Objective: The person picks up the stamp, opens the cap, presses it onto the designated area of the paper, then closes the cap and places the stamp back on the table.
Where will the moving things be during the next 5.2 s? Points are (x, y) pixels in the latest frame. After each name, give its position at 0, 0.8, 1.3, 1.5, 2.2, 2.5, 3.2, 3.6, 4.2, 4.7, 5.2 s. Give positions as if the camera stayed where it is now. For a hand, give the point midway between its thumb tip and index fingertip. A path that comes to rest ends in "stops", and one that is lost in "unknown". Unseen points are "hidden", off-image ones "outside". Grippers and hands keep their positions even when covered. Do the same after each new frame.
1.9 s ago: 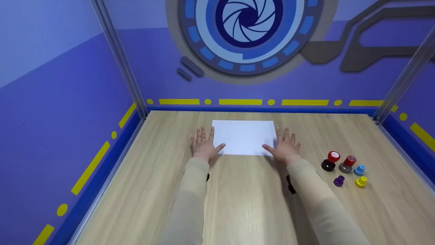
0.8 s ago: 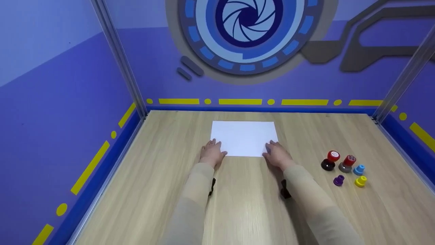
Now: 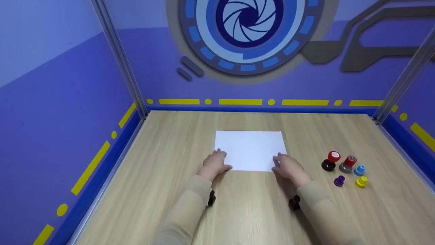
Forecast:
white sheet of paper: (250, 150) (252, 164) stops
small purple stamp: (340, 180) (340, 180) (340, 180) (340, 180) (340, 180) (340, 180) (339, 180) (340, 179) (338, 178) (322, 173) (307, 163)
purple stamp cap: (338, 184) (338, 184) (338, 184) (338, 184) (338, 184) (338, 184) (338, 184) (337, 183) (335, 182) (319, 177) (304, 167)
left hand: (231, 161) (233, 179) stops
right hand: (276, 165) (282, 183) (282, 183) (282, 182) (332, 164) (341, 167) (337, 176) (339, 178) (338, 177) (322, 172) (308, 162)

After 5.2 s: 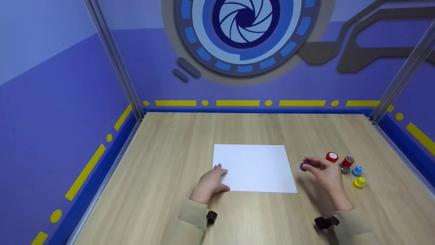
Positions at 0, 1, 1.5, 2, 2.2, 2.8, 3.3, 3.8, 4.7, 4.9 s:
small purple stamp: (305, 164) (264, 156) (258, 159) (251, 163) (251, 162) (251, 162) (249, 162) (252, 160) (243, 151) (242, 152)
purple stamp cap: (302, 168) (262, 160) (255, 163) (247, 165) (247, 165) (246, 166) (245, 166) (241, 164) (230, 158) (231, 159)
left hand: (230, 181) (232, 180) (249, 167) (252, 167) (252, 167) (252, 168) (250, 169) (246, 166) (234, 160) (235, 161)
right hand: (306, 163) (266, 156) (261, 159) (254, 163) (254, 163) (253, 163) (252, 163) (254, 160) (243, 152) (242, 153)

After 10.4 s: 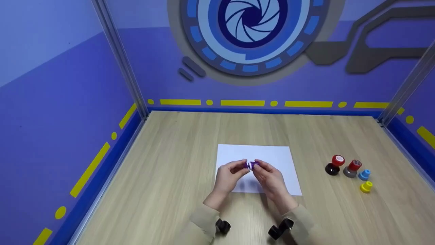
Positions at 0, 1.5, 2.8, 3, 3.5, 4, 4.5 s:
small purple stamp: (254, 165) (252, 167) (268, 159) (278, 155) (300, 149) (305, 149) (303, 152)
purple stamp cap: (246, 165) (248, 166) (264, 160) (274, 157) (296, 151) (302, 153) (300, 156)
left hand: (251, 167) (252, 169) (242, 169) (239, 169) (237, 170) (236, 174) (237, 177)
right hand: (256, 165) (254, 168) (270, 159) (281, 155) (303, 149) (305, 149) (303, 152)

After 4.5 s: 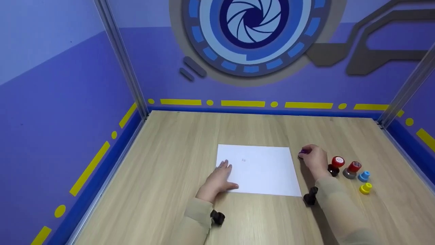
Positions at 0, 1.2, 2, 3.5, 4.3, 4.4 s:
small yellow stamp: (366, 187) (366, 187) (366, 187) (368, 186) (364, 180) (362, 178)
yellow stamp cap: (364, 191) (364, 191) (364, 191) (364, 190) (360, 184) (358, 182)
right hand: (303, 153) (308, 152) (354, 164) (372, 187) (367, 179) (365, 177)

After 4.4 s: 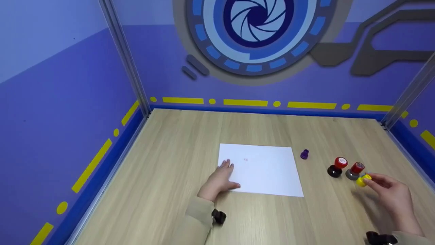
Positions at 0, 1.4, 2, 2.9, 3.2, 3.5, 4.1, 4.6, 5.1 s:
small yellow stamp: (365, 180) (294, 156) (273, 158) (263, 162) (259, 164) (259, 164) (259, 163) (263, 162) (264, 161)
yellow stamp cap: (360, 183) (291, 160) (270, 161) (258, 165) (254, 166) (255, 166) (253, 166) (250, 165) (244, 161)
right hand: (368, 178) (296, 156) (275, 157) (265, 163) (262, 165) (262, 164) (263, 163) (265, 161) (267, 160)

